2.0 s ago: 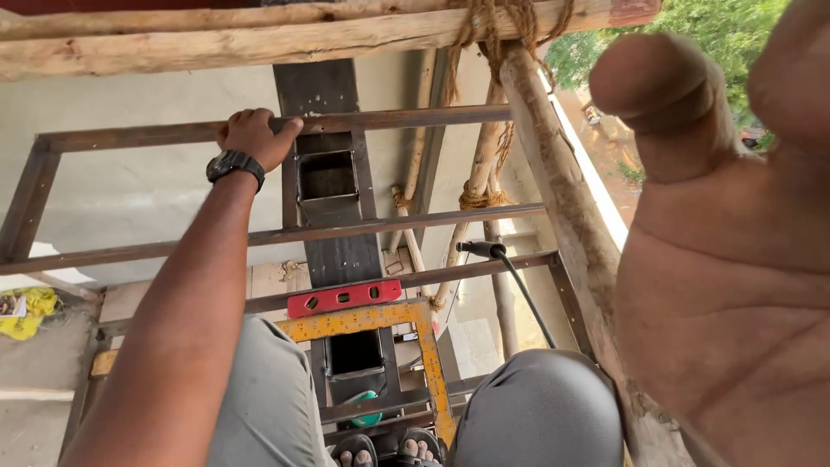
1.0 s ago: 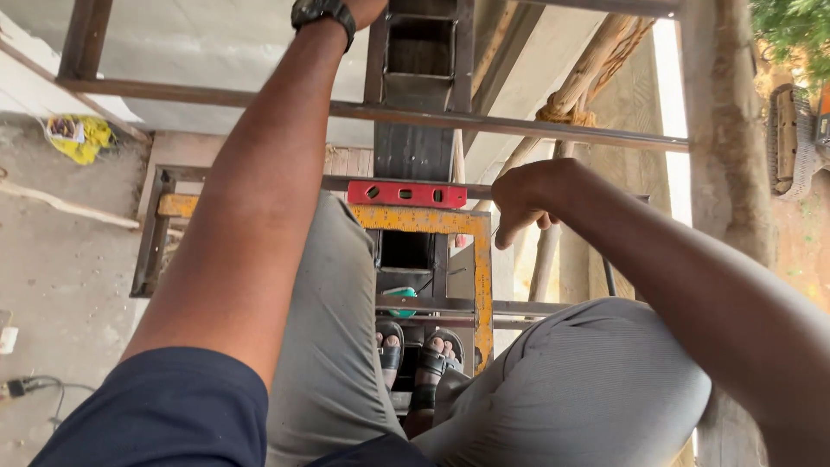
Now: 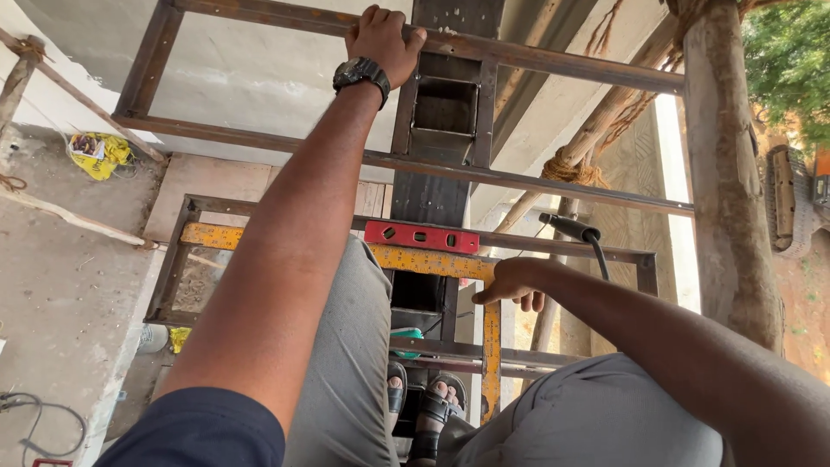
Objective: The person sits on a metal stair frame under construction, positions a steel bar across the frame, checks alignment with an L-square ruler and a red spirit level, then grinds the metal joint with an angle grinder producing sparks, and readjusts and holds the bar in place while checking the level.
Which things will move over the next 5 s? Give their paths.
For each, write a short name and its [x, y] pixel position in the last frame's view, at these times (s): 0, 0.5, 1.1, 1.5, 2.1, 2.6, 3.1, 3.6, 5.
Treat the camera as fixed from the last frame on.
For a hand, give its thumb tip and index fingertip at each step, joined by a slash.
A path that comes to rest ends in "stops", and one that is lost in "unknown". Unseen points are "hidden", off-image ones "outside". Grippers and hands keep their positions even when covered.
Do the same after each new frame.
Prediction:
yellow L-square ruler: [421, 262] [421, 260] [439, 262] [442, 256] [465, 255] [444, 263] [433, 262] [431, 264] [406, 252]
left hand: [417, 36]/[402, 15] [430, 37]/[416, 26] [337, 226]/[334, 200] [334, 244]/[345, 225] [328, 246]/[338, 238] [340, 243]/[338, 240] [345, 247]/[337, 240] [343, 248]/[334, 244] [337, 245]/[334, 238]
right hand: [472, 299]/[499, 302] [484, 291]/[499, 302] [488, 294]/[507, 304] [492, 292]/[513, 302] [492, 294]/[513, 295] [495, 285]/[512, 303] [454, 268]/[448, 237] [449, 256]/[456, 234] [457, 243]/[459, 230]

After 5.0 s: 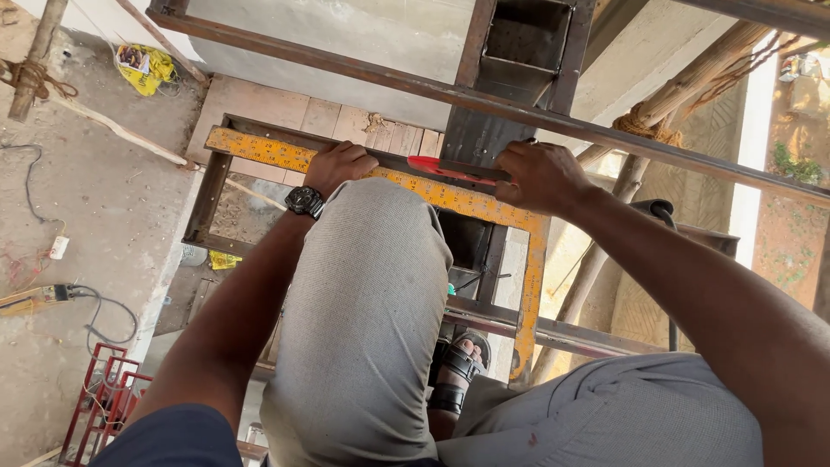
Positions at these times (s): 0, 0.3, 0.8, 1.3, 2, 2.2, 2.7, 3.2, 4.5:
red spirit level: [467, 171] [473, 160] [454, 176] [446, 170] [461, 185] [464, 183] [479, 185] [454, 195] [454, 195]
yellow L-square ruler: [441, 195] [448, 186] [431, 187] [392, 165] [433, 196] [436, 195] [454, 192] [432, 203] [432, 203]
left hand: [372, 174]/[371, 166] [373, 162]/[369, 156] [370, 158]/[368, 161] [378, 150]/[376, 155] [385, 182]/[384, 179] [384, 177]/[381, 180] [382, 171]/[371, 169] outside outside/[176, 27]
right hand: [504, 188]/[508, 175] [506, 179]/[510, 165] [497, 182]/[500, 169] [487, 190]/[494, 172] [504, 206]/[506, 193] [497, 212]/[500, 186] [506, 225]/[510, 169] [724, 218]/[711, 221] [808, 211]/[800, 194]

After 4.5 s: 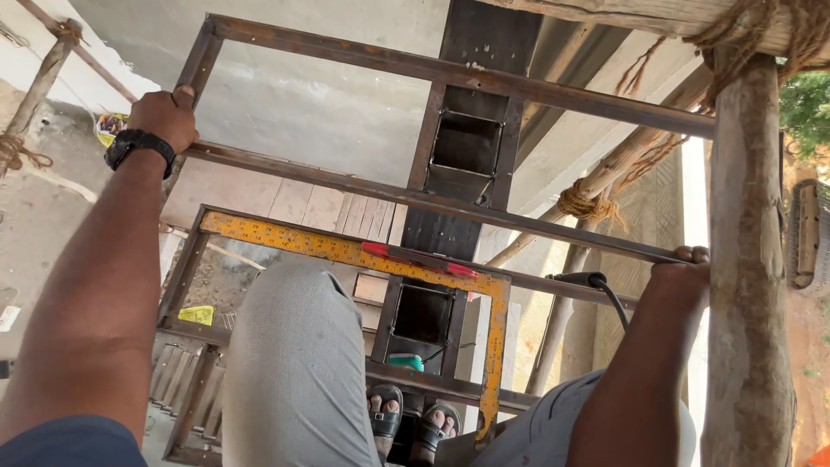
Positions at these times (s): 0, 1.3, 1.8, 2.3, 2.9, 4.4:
left hand: [188, 86]/[187, 122] [185, 84]/[183, 119] [187, 90]/[183, 118] [183, 84]/[179, 117] [129, 99]/[149, 111] [356, 151]/[363, 169]
right hand: [723, 268]/[713, 254] [710, 255]/[702, 251] [728, 245]/[709, 243] [723, 252]/[708, 245] [720, 247]/[706, 248] [737, 259]/[719, 256]

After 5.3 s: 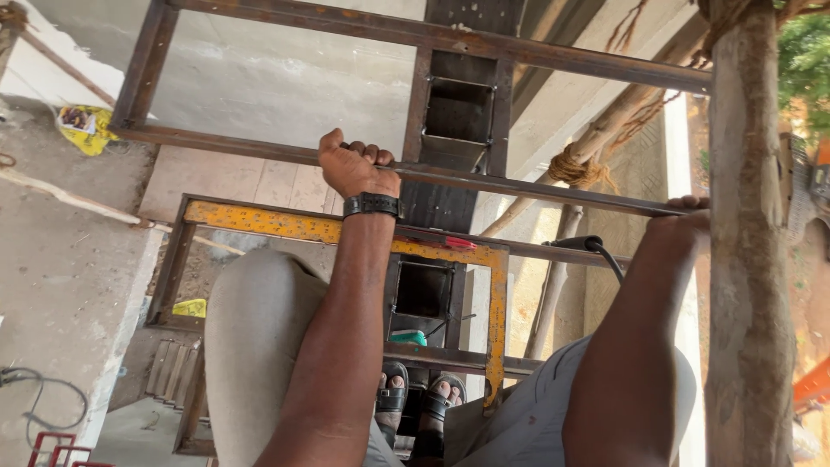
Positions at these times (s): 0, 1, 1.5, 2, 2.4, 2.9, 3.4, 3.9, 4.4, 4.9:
red spirit level: [421, 236] [421, 236] [421, 236] [421, 236] [421, 236] [430, 236] [460, 271] [596, 110] [557, 105] [557, 100]
rectangular steel step frame: [436, 106] [436, 106] [436, 106] [436, 106] [436, 106] [436, 106] [436, 106] [447, 91] [451, 86] [455, 85]
left hand: [337, 132]/[344, 146] [347, 131]/[352, 146] [343, 132]/[349, 146] [335, 136]/[341, 150] [344, 136]/[351, 151] [354, 132]/[358, 145] [353, 125]/[359, 141] stops
right hand: [736, 213]/[712, 205] [717, 218]/[702, 208] [723, 210]/[705, 200] [740, 208]/[720, 195] [725, 212]/[694, 202] [445, 256]/[451, 225] [496, 301]/[505, 288] [585, 136]/[600, 125] [547, 132]/[572, 113] [532, 150]/[580, 125]

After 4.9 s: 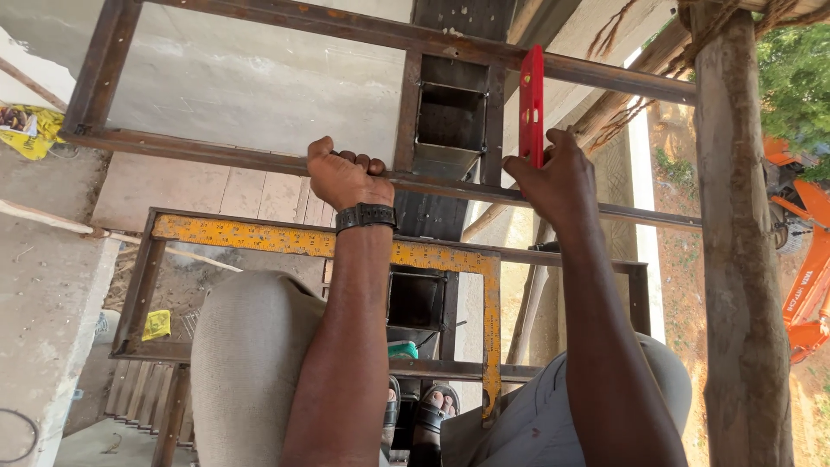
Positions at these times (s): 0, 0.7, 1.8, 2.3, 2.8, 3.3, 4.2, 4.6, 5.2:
left hand: [327, 141]/[333, 153] [317, 142]/[325, 161] [319, 144]/[324, 160] [319, 145]/[323, 163] [313, 139]/[322, 165] [309, 139]/[318, 165] stops
right hand: [508, 164]/[554, 136] [520, 205]/[538, 209] [514, 216]/[538, 212] [513, 229]/[537, 201] [454, 320]/[462, 308] [428, 185]/[420, 201] [450, 186]/[424, 183] [452, 187]/[427, 186] [448, 192]/[421, 182]

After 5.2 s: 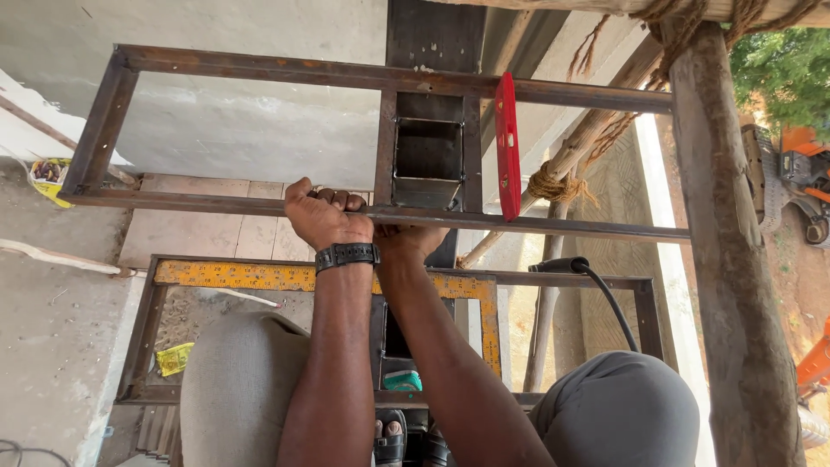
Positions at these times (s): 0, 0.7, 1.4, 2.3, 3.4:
right hand: [443, 213]/[414, 206] [446, 212]/[417, 229] [458, 199]/[431, 207] [652, 243]/[605, 216] [653, 200]/[632, 208]

